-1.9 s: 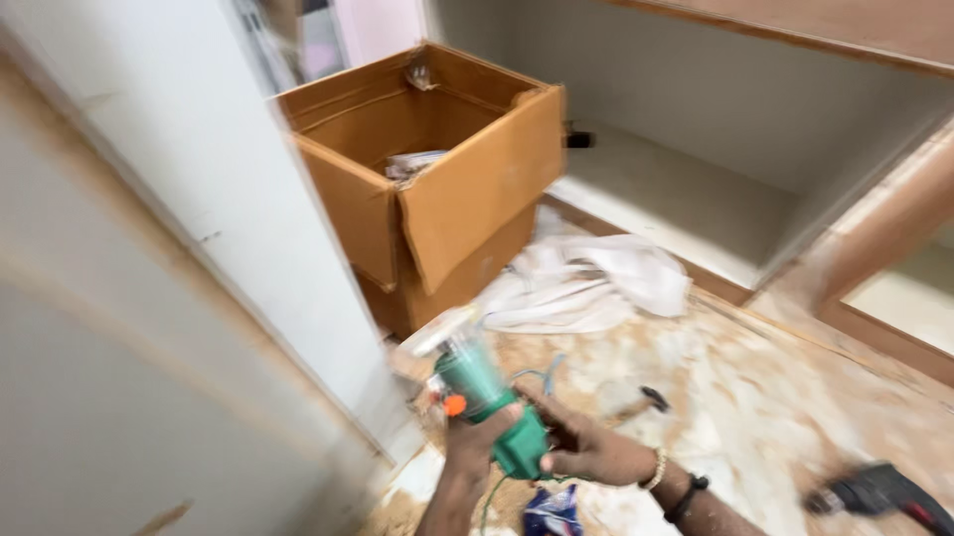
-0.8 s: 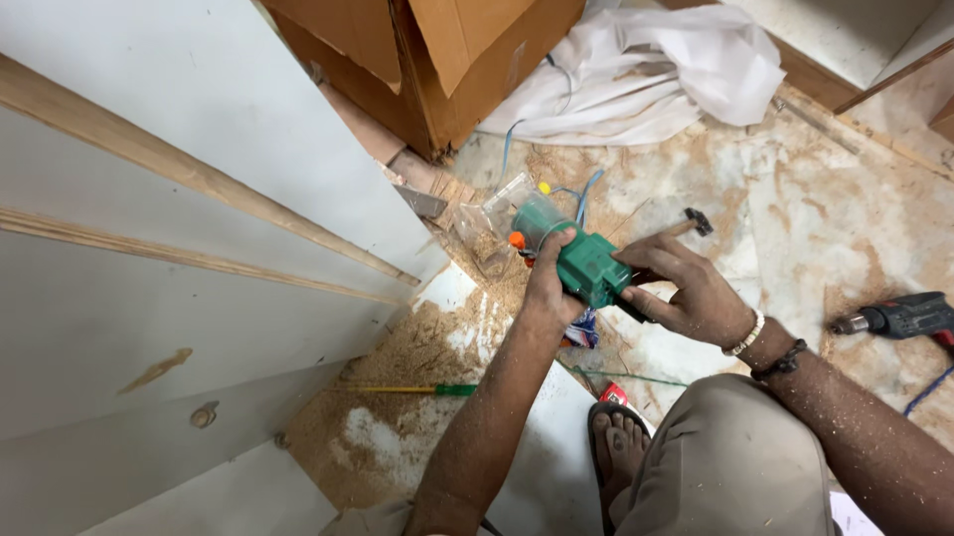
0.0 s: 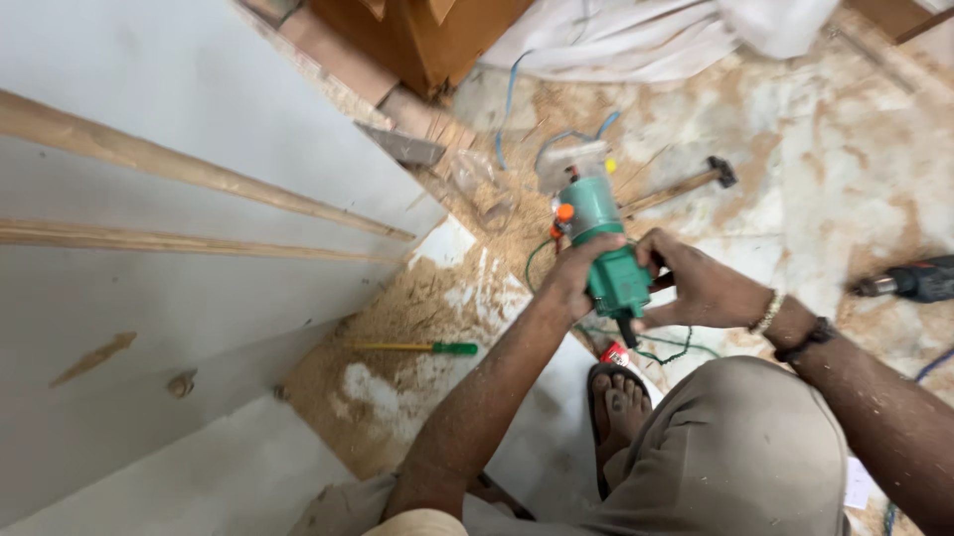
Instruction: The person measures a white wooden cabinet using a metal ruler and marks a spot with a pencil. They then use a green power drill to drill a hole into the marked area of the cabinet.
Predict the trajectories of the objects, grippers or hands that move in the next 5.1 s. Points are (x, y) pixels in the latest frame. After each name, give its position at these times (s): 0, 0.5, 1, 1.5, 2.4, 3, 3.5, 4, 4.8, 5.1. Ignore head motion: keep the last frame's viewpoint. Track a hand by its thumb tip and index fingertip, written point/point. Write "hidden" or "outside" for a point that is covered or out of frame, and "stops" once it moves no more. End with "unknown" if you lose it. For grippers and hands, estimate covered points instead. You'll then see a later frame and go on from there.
green trim router: (601, 238) (661, 285) (767, 319) (770, 273) (729, 312) (729, 312) (729, 312) (729, 312) hidden hidden
long metal channel strip: hidden hidden hidden hidden hidden hidden hidden (464, 142) (243, 115) (214, 117)
left hand: (618, 240)/(624, 240) (684, 313)/(679, 311) (600, 341)/(591, 314) (571, 299)/(571, 273) (438, 239)/(438, 201) (512, 282)/(514, 241) (453, 298)/(442, 274) (436, 365)/(427, 306) (385, 238)/(408, 225) (430, 285)/(387, 266)
right hand: (636, 328)/(639, 270) (676, 325)/(667, 299) (748, 362)/(795, 338) (733, 301)/(770, 294) outside outside (721, 258)/(722, 247) (501, 304)/(499, 296) (285, 215)/(297, 210) (263, 198)/(280, 195)

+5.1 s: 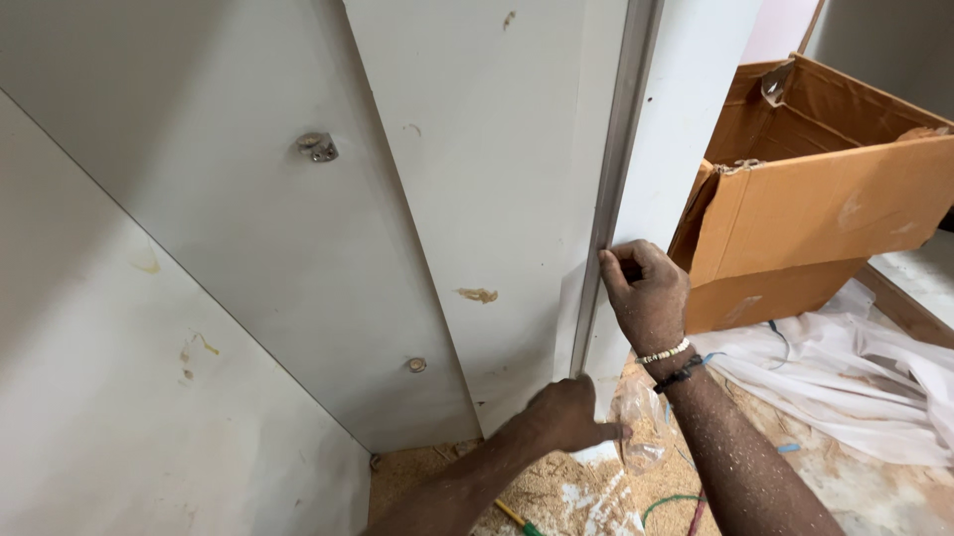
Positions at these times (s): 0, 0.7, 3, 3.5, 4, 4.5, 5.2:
long metal channel strip: (610, 201) (630, 206) (611, 122) (629, 78) (616, 101) (598, 123) (605, 129)
left hand: (628, 405)/(591, 369) (646, 45)/outside unknown
right hand: (605, 253)/(613, 260) (625, 215)/(641, 218) (606, 157)/(618, 167) (628, 97)/(641, 105) (620, 115)/(627, 119) (593, 183)/(591, 201) (576, 260)/(578, 266)

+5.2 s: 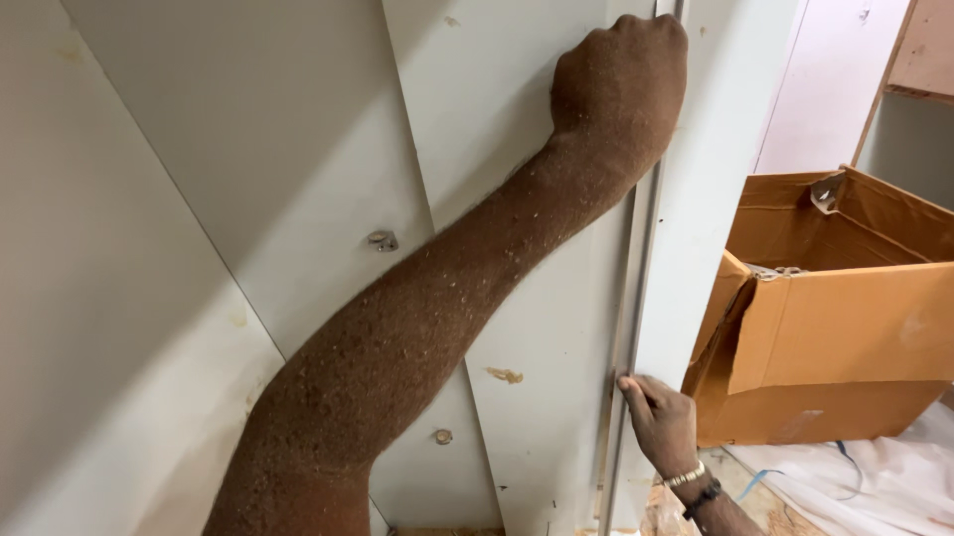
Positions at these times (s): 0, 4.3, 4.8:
long metal channel strip: (637, 261) outside outside
left hand: (645, 72)/(628, 66) outside outside

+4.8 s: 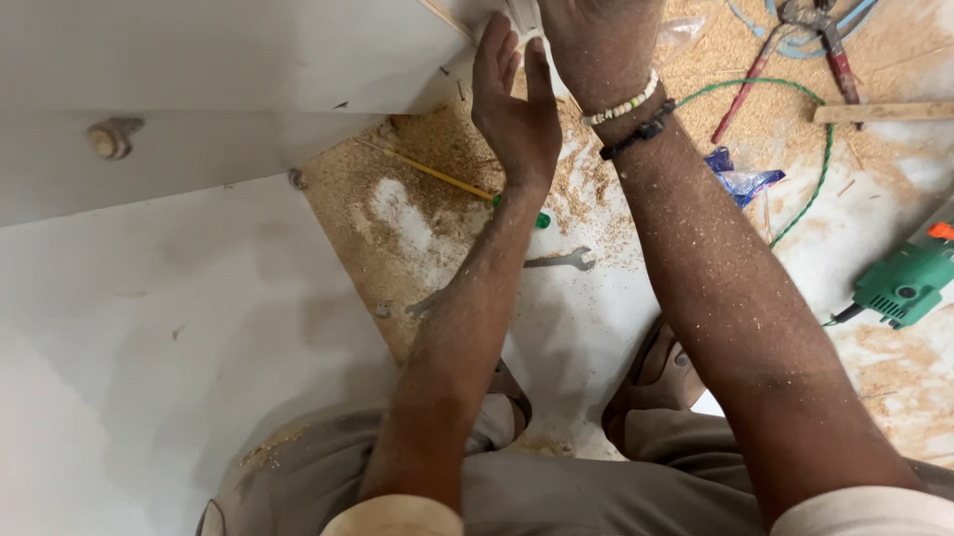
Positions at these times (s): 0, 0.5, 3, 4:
long metal channel strip: (525, 18) outside hidden hidden
left hand: (535, 50)/(498, 23) (529, 19)/(507, 13) outside (430, 7)/outside

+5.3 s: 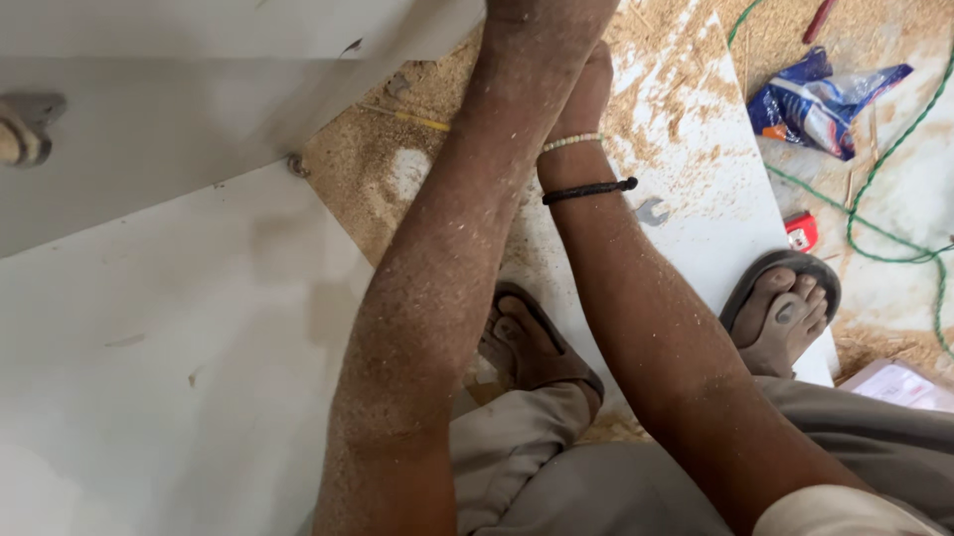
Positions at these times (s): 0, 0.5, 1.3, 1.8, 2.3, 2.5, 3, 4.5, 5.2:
right hand: (572, 36)/(553, 56) (529, 34)/(536, 46) unknown

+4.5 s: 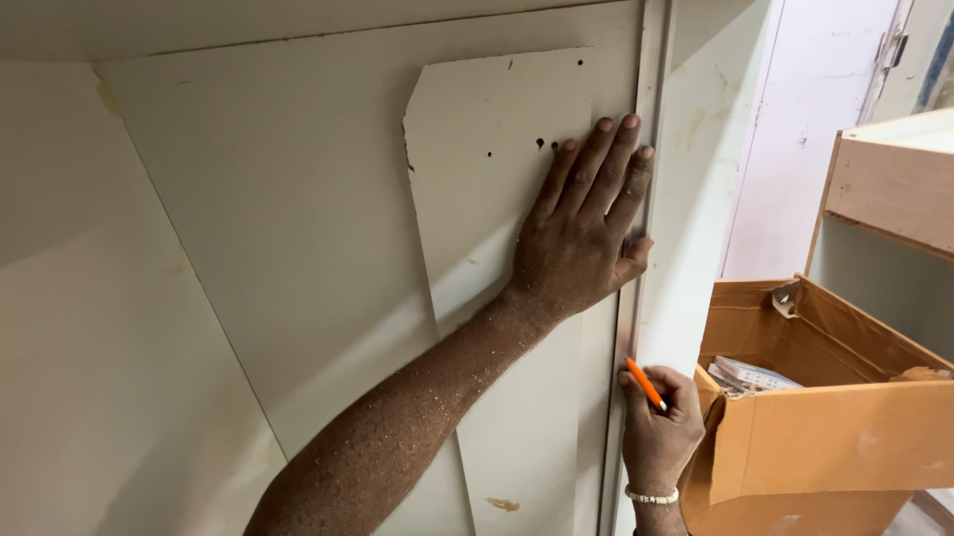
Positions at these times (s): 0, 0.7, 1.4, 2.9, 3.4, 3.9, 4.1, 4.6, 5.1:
long metal channel strip: (634, 290) (613, 296) (619, 308) (614, 332) (603, 331) (598, 366) (596, 376) (568, 423) (609, 392)
orange pen: (645, 386) (663, 357) (770, 84) (696, 50) hidden hidden hidden (641, 125) (828, 275)
left hand: (638, 232)/(643, 146) (608, 216)/(623, 140) (605, 250)/(619, 153) (589, 253)/(597, 162) (596, 244)/(588, 156) (622, 270)/(636, 171) (621, 272)/(630, 182) (640, 284)/(621, 201) (659, 299)/(648, 247)
right hand: (627, 375)/(644, 376) (629, 371)/(643, 347) (786, 98)/(792, 74) (683, 55)/(695, 48) (696, 99)/(695, 111) (682, 97)/(684, 105) (680, 105)/(682, 110) (706, 167)/(709, 166) (779, 313)/(772, 314)

